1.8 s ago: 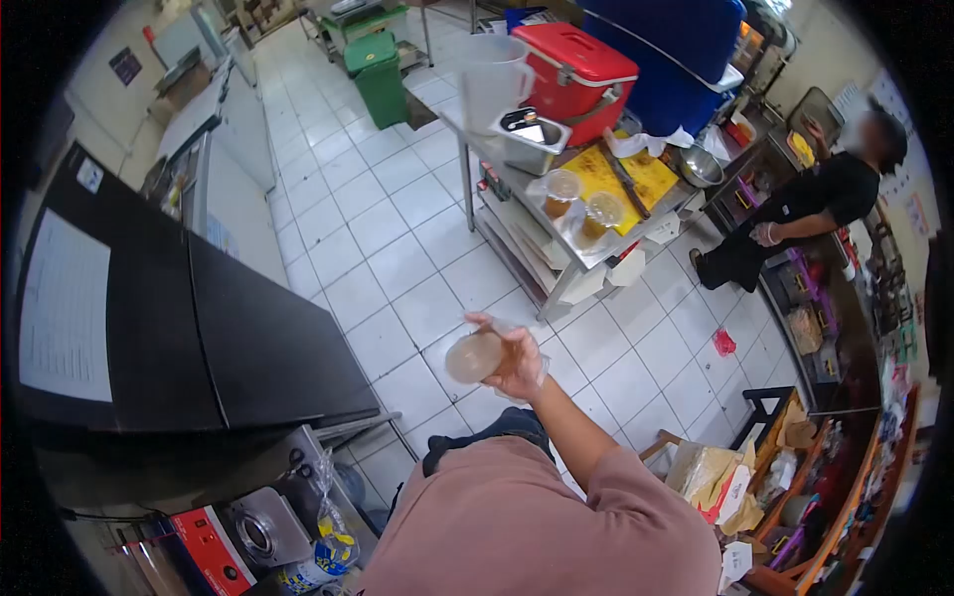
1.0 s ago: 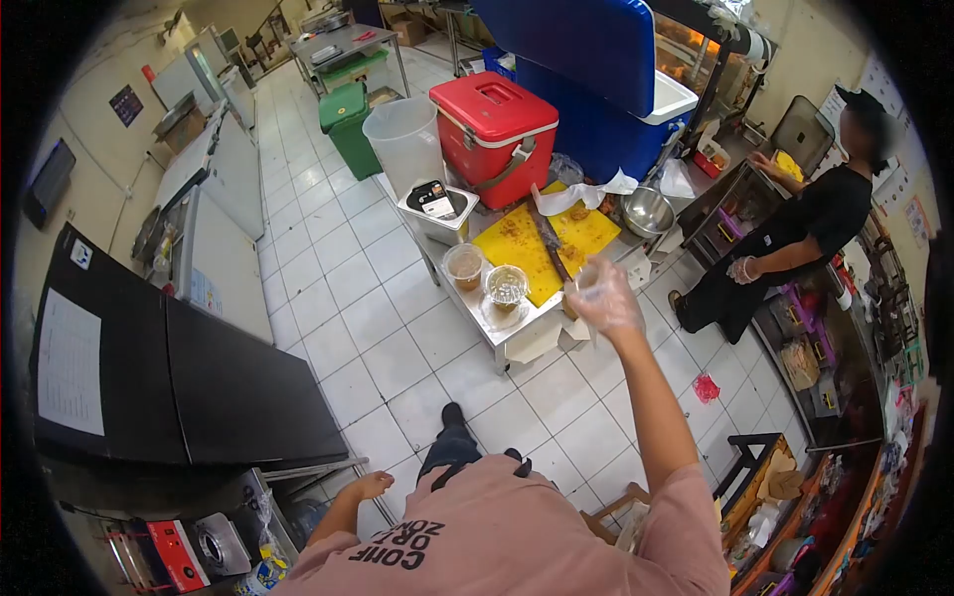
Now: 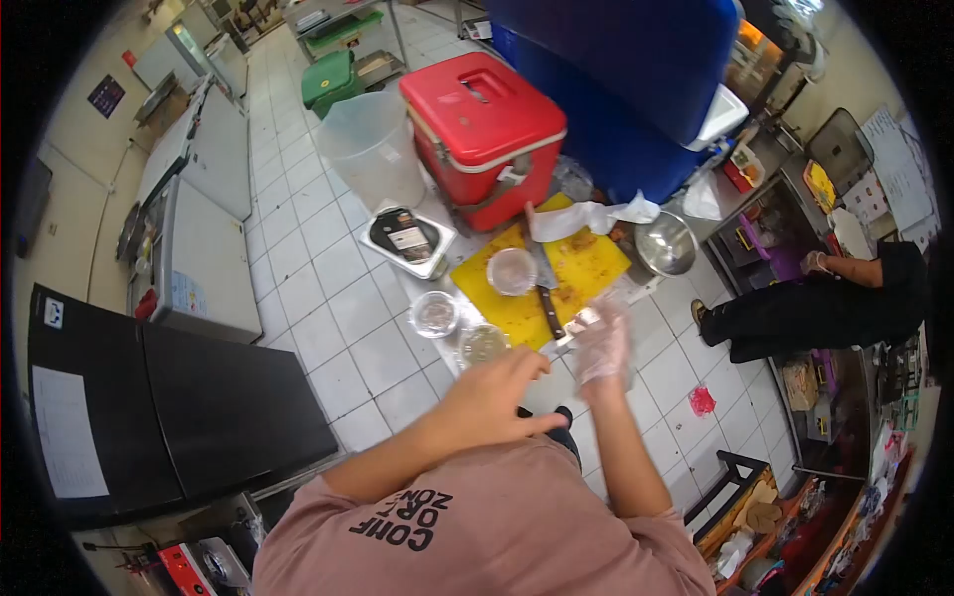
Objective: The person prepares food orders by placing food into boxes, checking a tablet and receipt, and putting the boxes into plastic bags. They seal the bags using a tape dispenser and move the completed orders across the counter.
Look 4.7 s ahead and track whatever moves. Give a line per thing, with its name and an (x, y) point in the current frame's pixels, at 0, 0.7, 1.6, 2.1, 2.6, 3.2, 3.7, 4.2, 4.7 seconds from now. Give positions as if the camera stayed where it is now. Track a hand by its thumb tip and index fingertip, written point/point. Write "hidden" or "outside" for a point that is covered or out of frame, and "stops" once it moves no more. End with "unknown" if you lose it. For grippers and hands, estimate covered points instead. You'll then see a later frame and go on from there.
sealed plastic cup of iced drink: (483, 346) (483, 346) (483, 346) (483, 346) (483, 346) (483, 346) (478, 347) (626, 335) (754, 215)
clear plastic glove: hidden (482, 425) (226, 591) (205, 523) hidden hidden hidden hidden hidden
left hand: (561, 405)/(545, 375) (422, 408)/(418, 409) outside (207, 527)/(207, 529) (248, 530)/(239, 527) (423, 435)/(414, 400) (504, 346)/(479, 342) (645, 352)/(619, 317) (746, 249)/(760, 219)
right hand: (615, 304)/(603, 296) (612, 482)/(574, 464) (359, 490)/(363, 479) (347, 481)/(354, 469) (369, 484)/(374, 476) (485, 491)/(483, 478) (680, 494)/(675, 487) (717, 442)/(710, 432) (740, 394)/(736, 388)

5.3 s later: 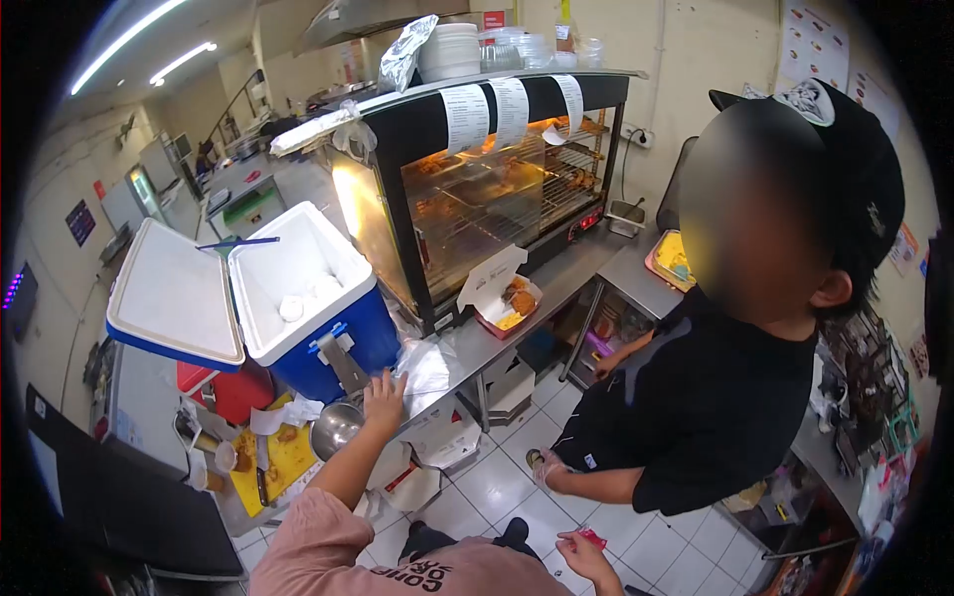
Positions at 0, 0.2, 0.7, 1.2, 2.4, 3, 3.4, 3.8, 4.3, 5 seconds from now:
paper receipt: (776, 422) (776, 422) (776, 422) (776, 422) (776, 422) (776, 422) (774, 426) (794, 427) (813, 404) (808, 411)
left hand: (396, 402)/(402, 376) (428, 433)/(427, 394) (379, 578)/(373, 578) (441, 507)/(443, 503) (683, 570)/(678, 571) (755, 432)/(747, 424) (769, 434)/(762, 432) (778, 413)/(776, 398) (807, 414)/(815, 403) (795, 433)/(801, 424)
right hand: (556, 545)/(559, 538) (547, 542)/(545, 535) (537, 529)/(529, 530) (542, 532)/(535, 541) outside/(769, 590) (796, 538)/(788, 537) (800, 437)/(792, 441) (798, 426)/(795, 430) (814, 413)/(816, 405) (809, 420)/(809, 419)

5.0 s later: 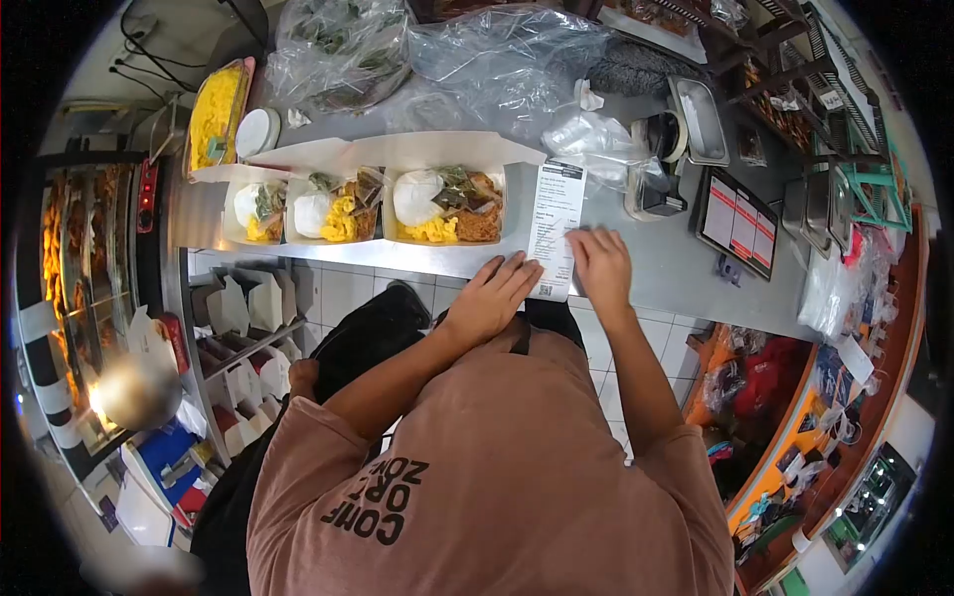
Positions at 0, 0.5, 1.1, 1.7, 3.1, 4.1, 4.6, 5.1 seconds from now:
paper receipt: (556, 228) (553, 220) (541, 284) (538, 254) stops
red takeaway meal box: (444, 204) (442, 206) (551, 223) (564, 227) (570, 209) (546, 190) (546, 191) (546, 179)
left hand: (519, 299)/(538, 269) (508, 302)/(530, 271) (503, 296)/(522, 268) (522, 174)/(538, 134) (530, 241)/(553, 204) (521, 308)/(539, 280) (517, 315)/(536, 285) (442, 309)/(447, 282)
right hand: (574, 242)/(574, 239) (509, 200)/(521, 212) (592, 246)/(597, 266) (574, 267)/(590, 246) (591, 258)/(574, 229) (576, 232)/(566, 200) (578, 247)/(554, 220) (542, 200)/(548, 177)

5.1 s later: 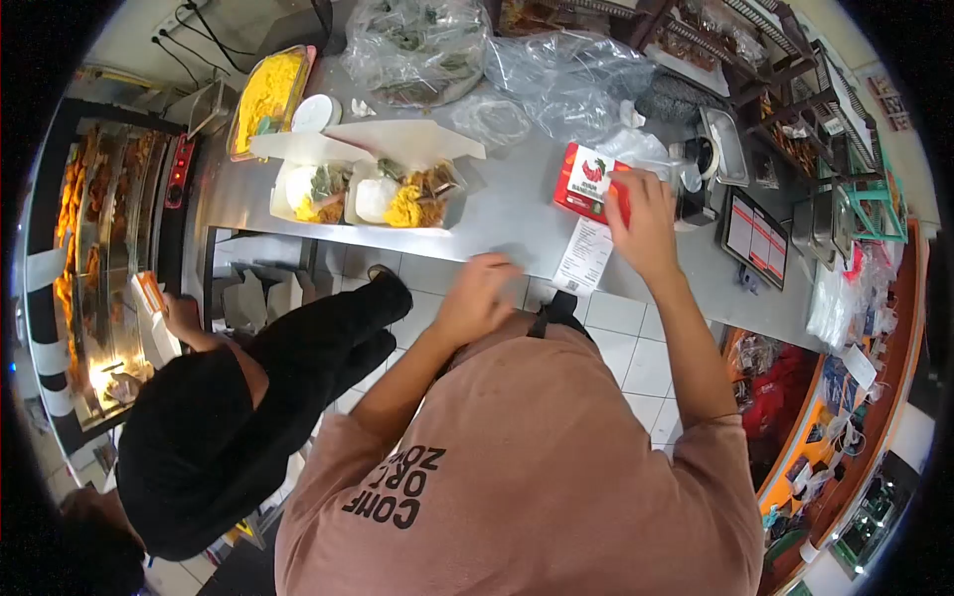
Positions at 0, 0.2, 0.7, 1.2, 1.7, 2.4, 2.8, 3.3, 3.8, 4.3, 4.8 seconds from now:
red takeaway meal box: (402, 198) (402, 198) (412, 183) (441, 206) (462, 211) (481, 218) (458, 221) (463, 221) (459, 220) (496, 165) (496, 165)
left hand: (507, 296)/(518, 268) (373, 262)/(356, 244) (380, 232)/(371, 209) (386, 214)/(379, 189) (425, 203)/(394, 162) (433, 226)/(408, 188) (429, 258)/(438, 212) (427, 271)/(447, 220) (423, 256)/(450, 215) (266, 164)/(271, 166) (289, 227)/(259, 206)
right hand: (612, 197)/(617, 179) (499, 188)/(509, 183) (456, 167)/(459, 160) (482, 125)/(486, 114) (468, 219)/(522, 198) (508, 227)/(526, 208) (481, 266)/(456, 236) (489, 271)/(452, 248) (481, 266)/(452, 248) (323, 187)/(351, 144) (325, 208)/(341, 164)

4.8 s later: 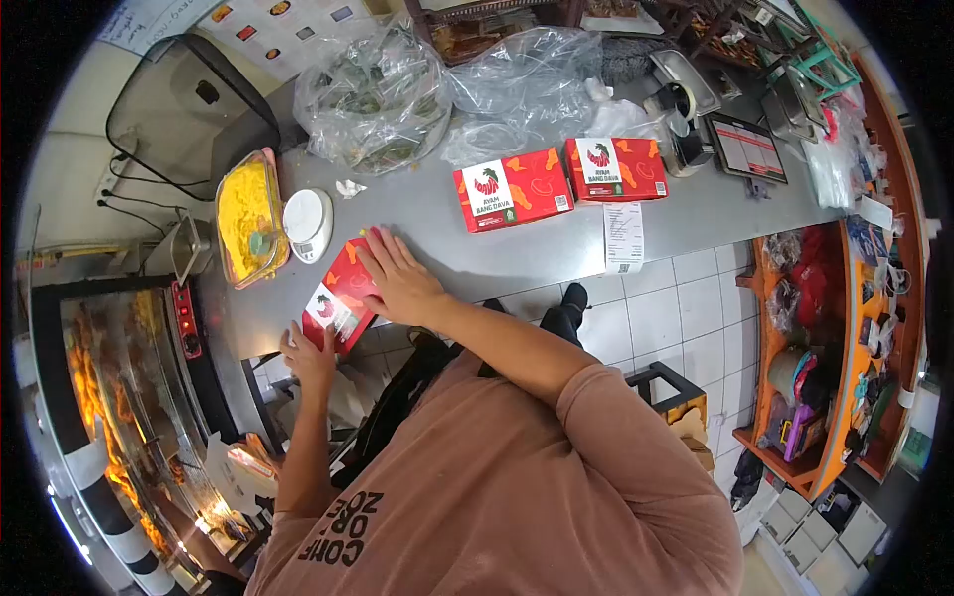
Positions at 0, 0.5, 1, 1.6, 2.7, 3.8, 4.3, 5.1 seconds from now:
red takeaway meal box: (346, 292) (371, 283) (379, 288) (389, 291) (386, 267) stops
left hand: (330, 330)/(289, 322) (303, 280)/(312, 297) (367, 310)/(337, 284) (380, 347)/(382, 307) (626, 210)/(641, 163) (622, 200)/(641, 165) (653, 182)/(653, 145) (605, 209)/(599, 136)
right hand: (366, 297)/(364, 249) (359, 240)/(390, 245) (400, 305)/(379, 260) (419, 317)/(381, 306) (698, 126)/(694, 143) (630, 203)/(626, 216) (711, 133)/(710, 138) (732, 151)/(733, 139)

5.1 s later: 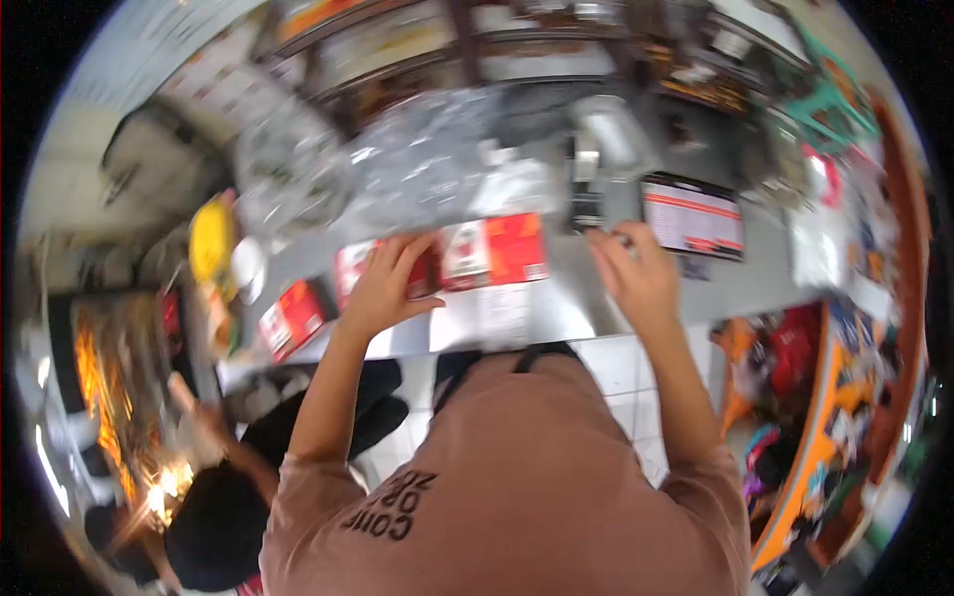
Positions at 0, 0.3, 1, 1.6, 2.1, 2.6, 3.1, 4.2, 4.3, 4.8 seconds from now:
red takeaway meal box: (383, 268) (388, 272) (400, 274) (487, 237) stops
red takeaway meal box: (294, 319) (294, 319) (294, 319) (294, 319) (301, 311) (329, 306) (350, 298) (470, 257) stops
left hand: (438, 307)/(434, 235) (399, 308)/(372, 244) (386, 320)/(378, 276) (494, 287)/(486, 225) (315, 322)/(303, 281) (369, 340)/(319, 291) (378, 342)/(347, 298) (503, 442)/(476, 425) (506, 450)/(495, 446) (530, 395)/(522, 389)
right hand: (598, 251)/(597, 238) (385, 315)/(390, 319) (414, 314)/(446, 314) (590, 204)/(584, 202) (603, 246)/(607, 241) (359, 326)/(366, 332) (384, 335)/(391, 333) (702, 225)/(694, 199) (704, 240)/(694, 214) (703, 225)/(694, 201)

